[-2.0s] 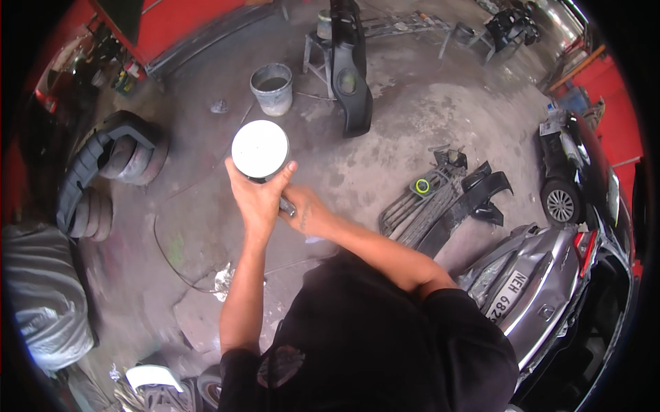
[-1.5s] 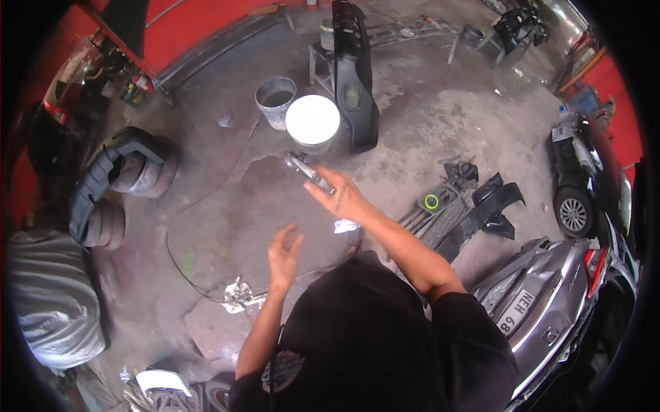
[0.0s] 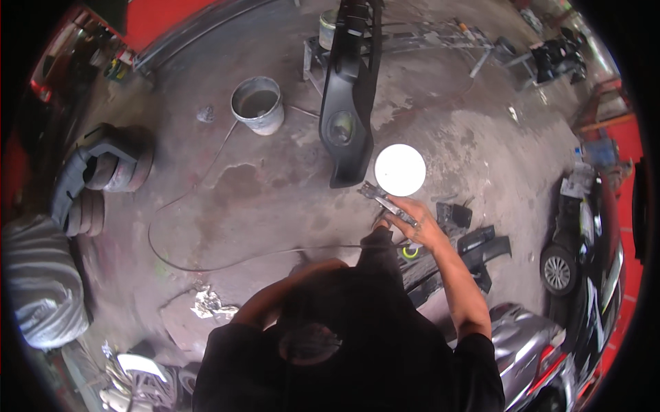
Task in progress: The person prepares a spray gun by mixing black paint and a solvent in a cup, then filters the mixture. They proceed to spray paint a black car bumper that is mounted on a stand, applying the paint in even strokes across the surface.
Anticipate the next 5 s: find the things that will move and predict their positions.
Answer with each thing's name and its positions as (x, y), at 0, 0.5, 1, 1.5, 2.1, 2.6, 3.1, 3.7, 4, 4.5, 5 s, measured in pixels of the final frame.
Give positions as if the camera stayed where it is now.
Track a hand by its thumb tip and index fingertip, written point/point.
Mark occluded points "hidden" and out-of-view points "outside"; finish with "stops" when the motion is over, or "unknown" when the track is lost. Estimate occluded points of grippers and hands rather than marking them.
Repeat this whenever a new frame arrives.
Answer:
metal spray gun with paint cup and air hose: (394, 185) (474, 130) (463, 82) (416, 56) (390, 35) (389, 32) (396, 37) (399, 33) (399, 30) (382, 31) (378, 29)
left hand: (336, 273)/(334, 273) (411, 235)/(405, 237) (441, 190)/(435, 193) (387, 153)/(385, 156) (422, 152)/(421, 156) (417, 118)/(415, 122) (432, 108)/(432, 110) (428, 97)/(426, 100) (429, 32)/(425, 29) outside (388, 51)/(385, 51)
right hand: (389, 217)/(388, 198) (475, 151)/(473, 140) (462, 102)/(456, 91) (424, 71)/(415, 64) (399, 44)/(390, 42) (400, 42)/(393, 42) (407, 50)/(400, 49) (410, 51)/(403, 51) (408, 47)/(402, 48) (393, 48)/(386, 47) (388, 41)/(381, 41)

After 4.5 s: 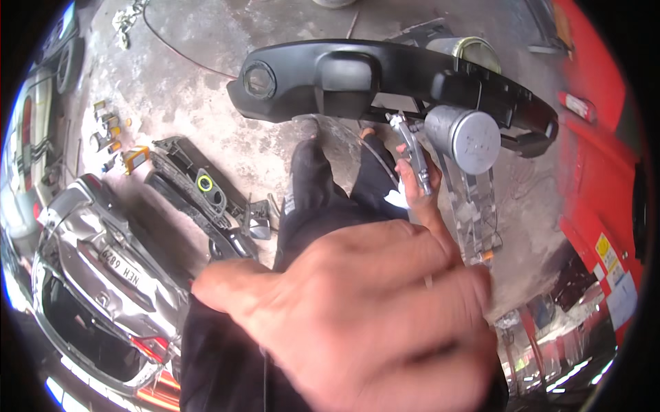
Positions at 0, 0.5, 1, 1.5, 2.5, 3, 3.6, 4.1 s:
metal spray gun with paint cup and air hose: (439, 146) (454, 138) (446, 143) (447, 144) (449, 138) (435, 140) (382, 175) (396, 185)
left hand: (444, 331)/(450, 316) (388, 152)/(391, 146) (378, 94)/(363, 63) (383, 76)/(360, 48) (385, 81)/(367, 55) (369, 155)/(365, 151) (318, 201)/(320, 194) (277, 192)/(277, 190)
right hand: (400, 162)/(403, 148) (427, 153)/(427, 140) (421, 160)/(422, 141) (422, 161)/(423, 141) (426, 156)/(425, 140) (416, 161)/(420, 142) (375, 195)/(378, 181) (377, 207)/(386, 192)

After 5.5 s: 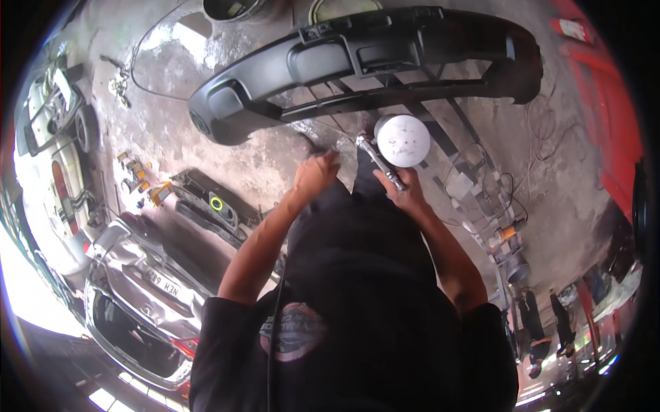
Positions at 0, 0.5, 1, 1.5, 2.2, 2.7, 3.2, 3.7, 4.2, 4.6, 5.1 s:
metal spray gun with paint cup and air hose: (392, 152) (360, 176) (321, 195) (320, 202) (314, 199) (302, 197) (309, 202) (349, 193) (450, 157) (455, 137) (453, 127)
left hand: (337, 166)/(337, 153) (339, 223)/(345, 216) (316, 210)/(317, 204) (296, 223)/(297, 222) (300, 225)/(302, 219) (289, 223)/(292, 221) (281, 209)/(284, 208) (280, 215)/(284, 216) (294, 211)/(294, 210) (329, 201)/(329, 196) (352, 206)/(353, 198)
right hand: (380, 172)/(381, 163) (357, 196)/(358, 187) (321, 218)/(318, 201) (318, 226)/(316, 206) (312, 225)/(313, 203) (304, 224)/(305, 203) (306, 229)/(310, 208) (336, 218)/(341, 199) (416, 172)/(420, 161) (428, 154)/(432, 142) (428, 148)/(429, 137)

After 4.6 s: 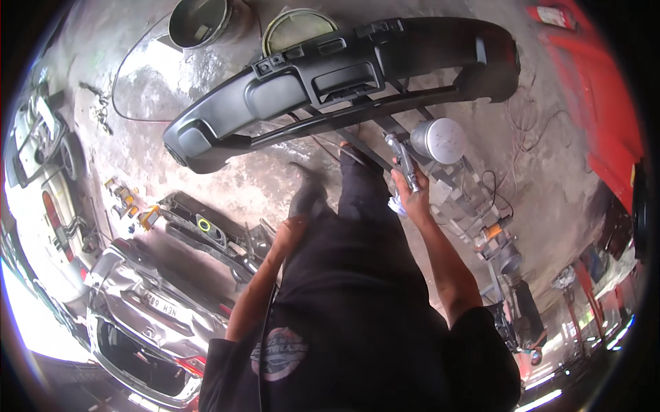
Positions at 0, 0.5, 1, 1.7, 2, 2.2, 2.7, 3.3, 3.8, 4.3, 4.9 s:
metal spray gun with paint cup and air hose: (423, 150) (419, 142) (401, 147) (326, 186) (319, 183) (331, 167) (318, 135) (300, 124) (281, 144) (287, 136) (287, 124)
left hand: (306, 223)/(306, 217) (327, 227)/(328, 219) (326, 231)/(330, 221) (292, 232)/(295, 226) (285, 233)/(288, 228) (283, 233)/(286, 228) (288, 216)/(292, 209) (282, 208)/(286, 204) (226, 153)/(209, 136) (230, 116)/(208, 104) (235, 118)/(214, 105)
right hand: (395, 172)/(399, 159) (395, 167)/(394, 154) (380, 180)/(378, 167) (316, 219)/(318, 209) (306, 215)/(307, 203) (314, 201)/(314, 192) (305, 167)/(298, 152) (290, 163)/(284, 146) (265, 183)/(271, 173) (272, 179)/(278, 168) (274, 167)/(279, 158)

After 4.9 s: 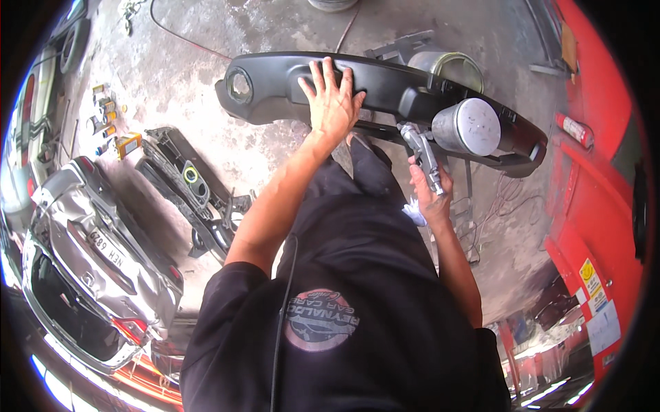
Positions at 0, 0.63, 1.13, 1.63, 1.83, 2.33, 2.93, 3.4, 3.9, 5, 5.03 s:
metal spray gun with paint cup and air hose: (445, 142) (426, 150) (373, 172) (358, 185) (357, 201) (384, 216) (284, 192) (387, 222) (283, 191) (333, 194) (325, 194)
left hand: (361, 93)/(346, 66) (331, 178)/(330, 168) (285, 183)/(283, 182) (277, 207)/(276, 203) (271, 217)/(274, 211) (266, 231)/(267, 223) (238, 228)/(241, 223) (235, 222)/(237, 218) (275, 232)/(283, 226) (310, 246)/(317, 245) (307, 245)/(314, 244)
right hand: (415, 166)/(413, 159) (390, 178)/(389, 167) (343, 198)/(344, 192) (334, 214)/(340, 207) (332, 225)/(337, 217) (350, 231)/(356, 224) (268, 222)/(281, 208) (342, 222)/(351, 219) (268, 222)/(278, 215) (305, 220)/(313, 217) (298, 221)/(306, 216)

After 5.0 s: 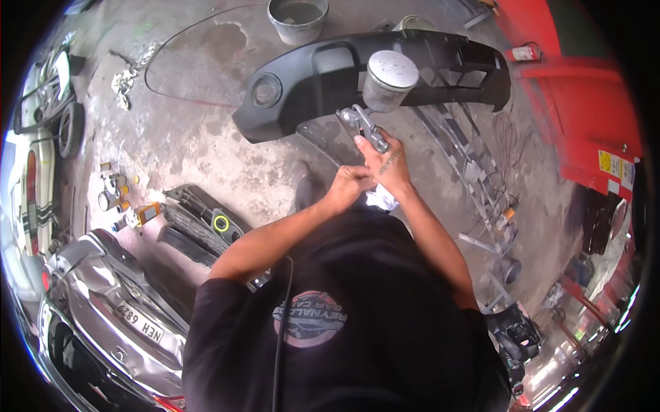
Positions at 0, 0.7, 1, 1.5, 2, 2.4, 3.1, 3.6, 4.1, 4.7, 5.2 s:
metal spray gun with paint cup and air hose: (378, 101) (467, 93) (414, 87) (488, 82) (371, 54) (477, 45) (247, 81) (300, 75) (400, 89) (310, 116) (423, 121)
left hand: (377, 180)/(383, 179) (419, 162)/(422, 161) (401, 168)/(405, 168) (312, 175)/(314, 168) (278, 201)/(282, 200) (272, 219)/(278, 220) (277, 196)/(280, 194) (275, 223)/(279, 222) (278, 233)/(282, 229) (285, 255)/(288, 251) (298, 263)/(300, 258)
right hand: (365, 136)/(369, 138) (429, 111)/(435, 118) (394, 117)/(396, 126) (456, 93)/(460, 103) (368, 90)/(373, 95) (450, 62)/(458, 70) (253, 114)/(266, 104) (292, 110)/(305, 108) (373, 116)/(380, 118) (307, 154)/(317, 142) (394, 139)/(399, 143)

